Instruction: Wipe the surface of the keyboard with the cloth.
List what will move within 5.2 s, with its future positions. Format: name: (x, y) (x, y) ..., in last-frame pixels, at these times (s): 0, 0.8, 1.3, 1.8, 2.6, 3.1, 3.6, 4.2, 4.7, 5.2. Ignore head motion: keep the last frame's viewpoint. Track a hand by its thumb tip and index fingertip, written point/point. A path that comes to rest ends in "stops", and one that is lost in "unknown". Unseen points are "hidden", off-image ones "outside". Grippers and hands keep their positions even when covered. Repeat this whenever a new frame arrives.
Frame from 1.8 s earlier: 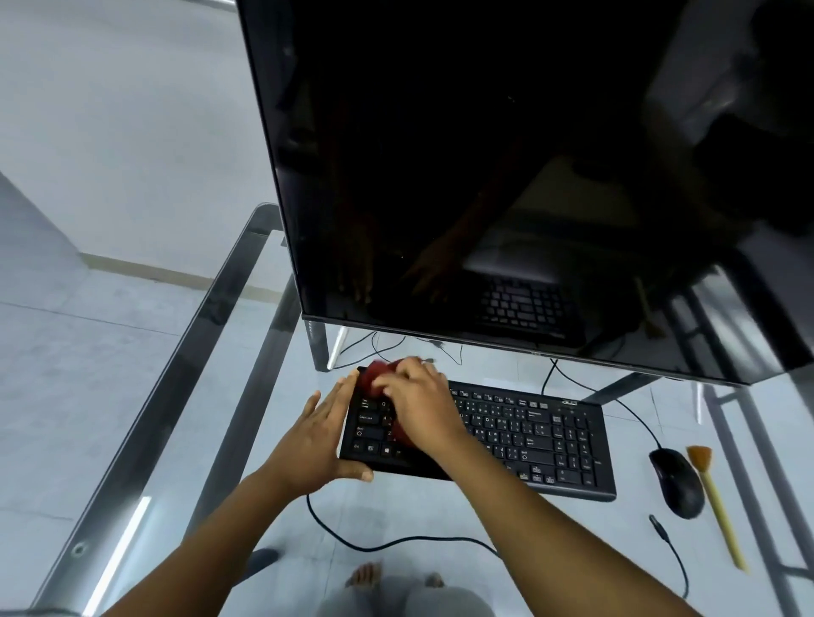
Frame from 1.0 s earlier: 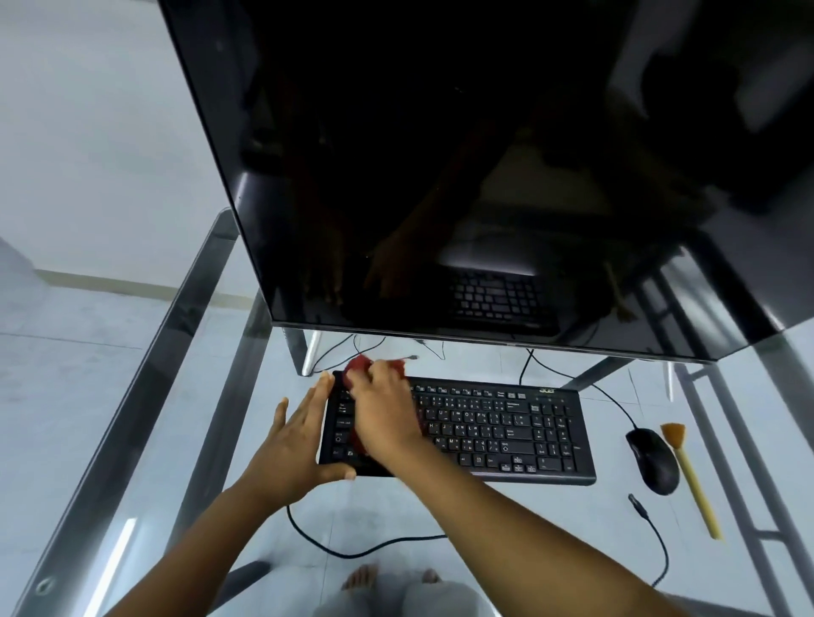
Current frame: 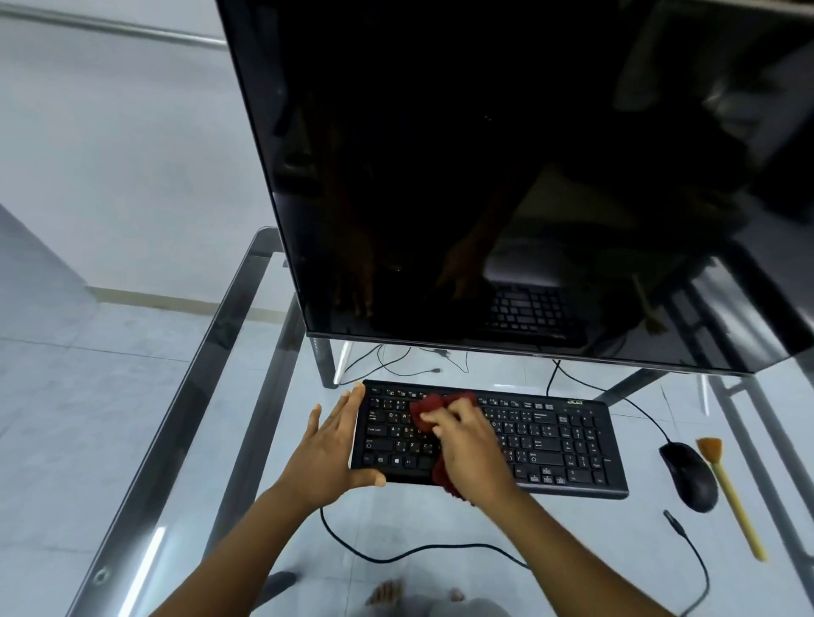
dark red cloth: (440, 430) (403, 416) (401, 410) (401, 459) (428, 463) (422, 416) (403, 445) (486, 480) (509, 439) (583, 451)
left hand: (393, 479)/(359, 383) (391, 482)/(360, 384) (392, 481)/(360, 383) (387, 483)/(360, 384) (388, 487)/(360, 384) (389, 486)/(360, 385) (389, 486)/(360, 385) (459, 444)/(433, 389) (489, 463)/(460, 405) (521, 456)/(487, 403)
right hand: (438, 429)/(422, 411) (395, 417)/(390, 386) (403, 396)/(401, 371) (388, 479)/(372, 460) (420, 459)/(393, 441) (417, 412)/(406, 385) (399, 425)/(378, 403) (475, 485)/(453, 460) (507, 423)/(493, 401) (595, 426)/(594, 401)

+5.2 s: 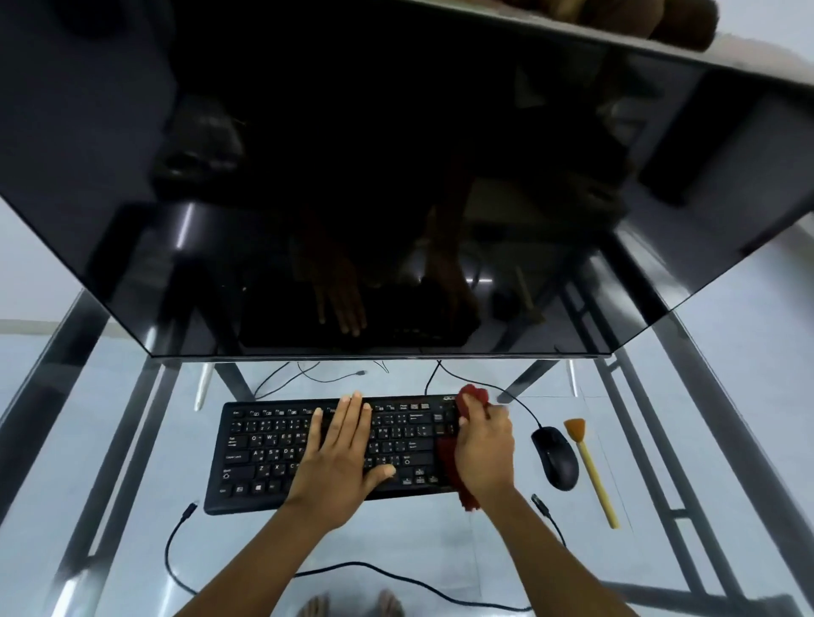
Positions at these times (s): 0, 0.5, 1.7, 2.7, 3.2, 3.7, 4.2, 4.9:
dark red cloth: (458, 448) (424, 422) (479, 471) (457, 440) (440, 472) (466, 474) (399, 467) (372, 469)
left hand: (391, 463)/(362, 412) (399, 468)/(366, 414) (407, 479)/(372, 407) (404, 476)/(367, 415) (408, 491)/(372, 405) (389, 497)/(359, 412) (342, 487)/(286, 428) (295, 492)/(230, 419)
right hand: (467, 422)/(468, 396) (415, 416)/(408, 395) (457, 453)/(467, 460) (459, 413)/(458, 399) (429, 479)/(402, 479) (465, 445)/(452, 425) (402, 493)/(378, 462) (363, 460)/(358, 427)

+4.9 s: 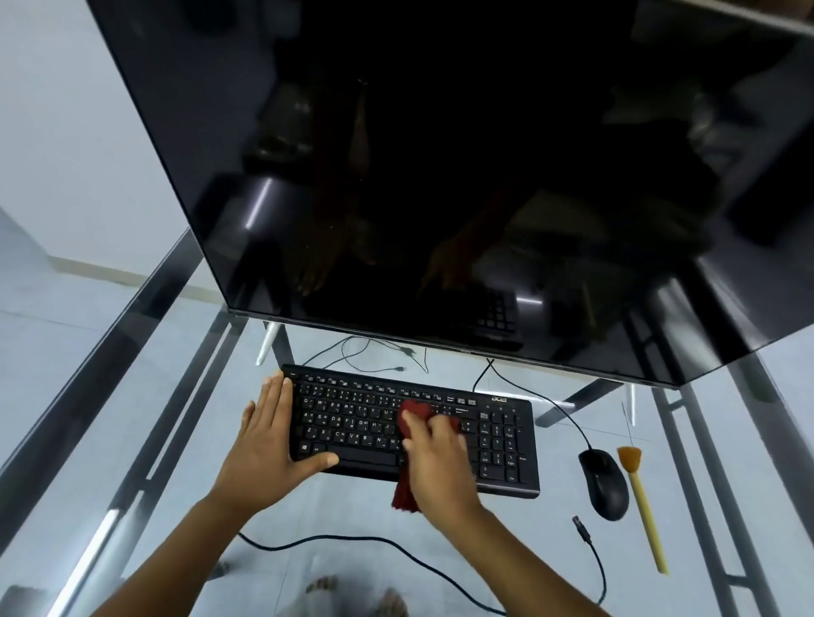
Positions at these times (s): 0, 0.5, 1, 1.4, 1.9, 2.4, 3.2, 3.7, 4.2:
dark red cloth: (412, 452) (381, 445) (373, 418) (349, 411) (322, 421) (347, 455) (429, 429) (467, 445) (475, 460)
left hand: (338, 456)/(287, 377) (333, 454)/(285, 378) (333, 456)/(284, 378) (333, 457)/(286, 380) (332, 455)/(289, 383) (327, 463)/(286, 381) (325, 461)/(285, 378) (411, 437)/(392, 377) (449, 441)/(421, 382)
right hand: (404, 440)/(404, 408) (373, 431)/(364, 404) (371, 391)/(363, 369) (339, 407)/(329, 380) (316, 442)/(297, 406) (338, 469)/(316, 445) (420, 409)/(417, 387) (458, 438)/(458, 411) (473, 455)/(457, 426)

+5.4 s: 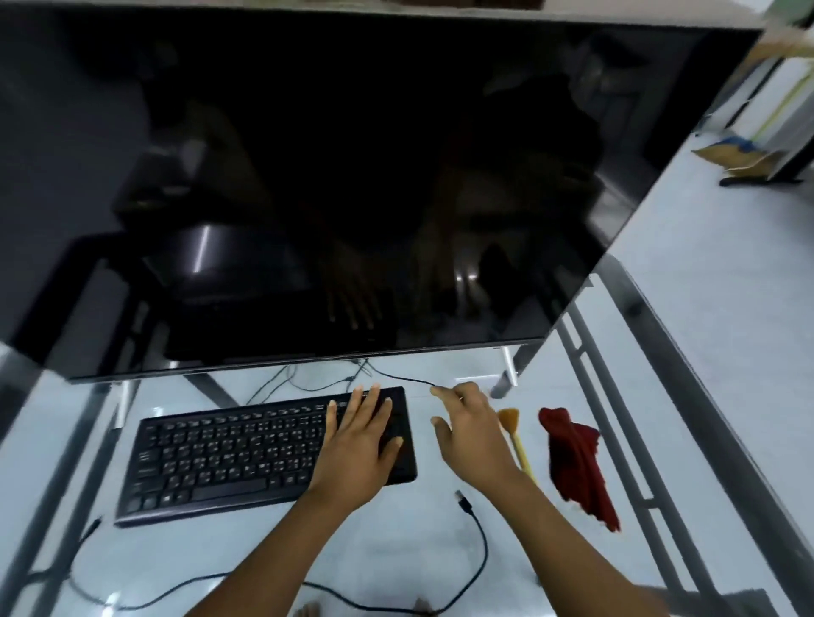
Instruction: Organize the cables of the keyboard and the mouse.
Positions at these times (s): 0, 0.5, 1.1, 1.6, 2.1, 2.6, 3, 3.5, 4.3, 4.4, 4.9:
black keyboard: (270, 455) (267, 452) (258, 428) (258, 401) (255, 386) stops
black wired mouse: (482, 451) (482, 451) (482, 451) (482, 451) (482, 451) (482, 451) (474, 439) (471, 390) (478, 366) (477, 367) (478, 373)
left hand: (399, 436)/(388, 394) (212, 464)/(190, 435) (150, 458)/(134, 431) (151, 426)/(148, 438) (187, 432)/(155, 409) (202, 436)/(152, 403) (286, 419)/(259, 389) (321, 421)/(297, 388) (313, 419)/(284, 387) (304, 421)/(274, 388) (127, 507)/(94, 489)
right hand: (437, 420)/(436, 390) (364, 438)/(399, 396) (363, 422)/(392, 406) (381, 402)/(393, 395) (355, 413)/(374, 372) (383, 412)/(409, 375) (477, 460)/(474, 436) (466, 402)/(470, 388) (473, 393)/(478, 363) (472, 395)/(478, 364) (295, 453)/(278, 424)

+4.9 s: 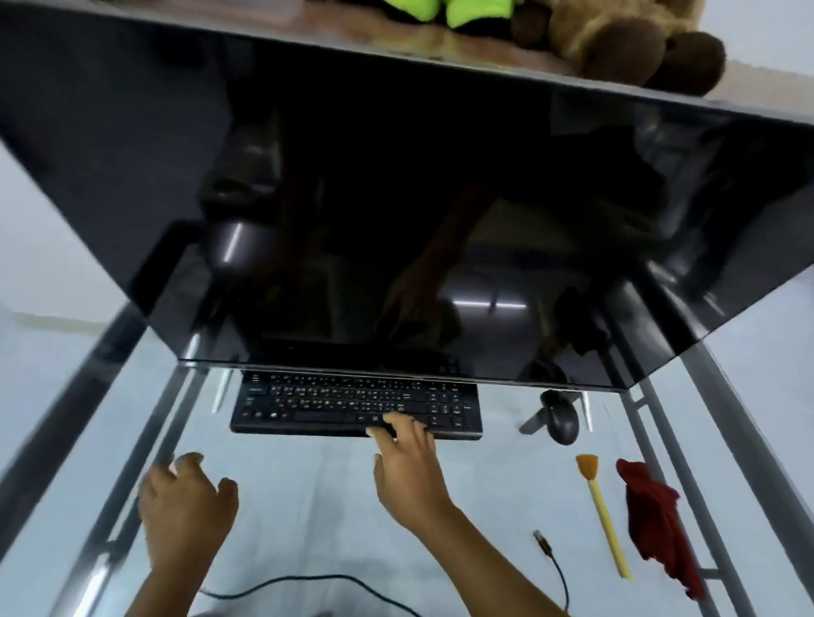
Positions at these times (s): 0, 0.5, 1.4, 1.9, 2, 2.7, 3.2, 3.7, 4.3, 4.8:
black USB cable: (341, 578) (338, 547) (562, 200) (493, 192) (514, 153) (520, 174) (542, 257) (519, 402) (494, 315) (500, 324)
left hand: (221, 493)/(192, 470) (213, 434)/(215, 433) unknown
right hand: (385, 466)/(371, 434) (297, 431)/(290, 400) (525, 312)/(503, 329) (552, 152)/(553, 166) (590, 66)/(602, 79) (608, 71)/(536, 91) (461, 279)/(482, 258) (494, 253)/(502, 241) (532, 237)/(490, 345) (548, 274)/(504, 317)

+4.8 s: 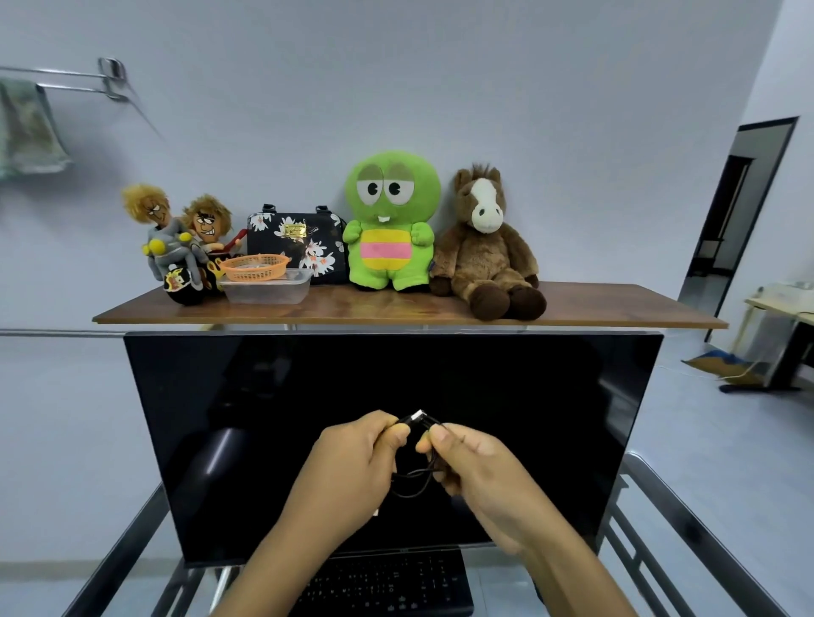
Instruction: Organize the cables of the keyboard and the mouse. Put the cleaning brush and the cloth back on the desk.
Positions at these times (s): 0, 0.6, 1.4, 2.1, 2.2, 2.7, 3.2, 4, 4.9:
dark red cloth: hidden outside outside outside outside outside outside (746, 537) (649, 266)
black USB cable: (412, 458) (491, 551) (501, 578) (500, 583) (500, 583) (500, 583) (500, 583) (500, 583) hidden
yellow cleaning brush: outside outside outside outside outside outside outside (668, 544) (594, 285)
left hand: (405, 423)/(407, 447) (475, 537)/(482, 556) outside (549, 615)/(525, 594) (571, 614)/(554, 598) outside (570, 614)/outside (653, 512)/(647, 528) (577, 271)/(571, 287)
right hand: (430, 429)/(411, 453) (512, 534)/(499, 546) (513, 575)/(516, 564) (567, 569)/(564, 560) (623, 582)/(615, 571) outside outside (714, 509)/(708, 504) (623, 229)/(623, 225)

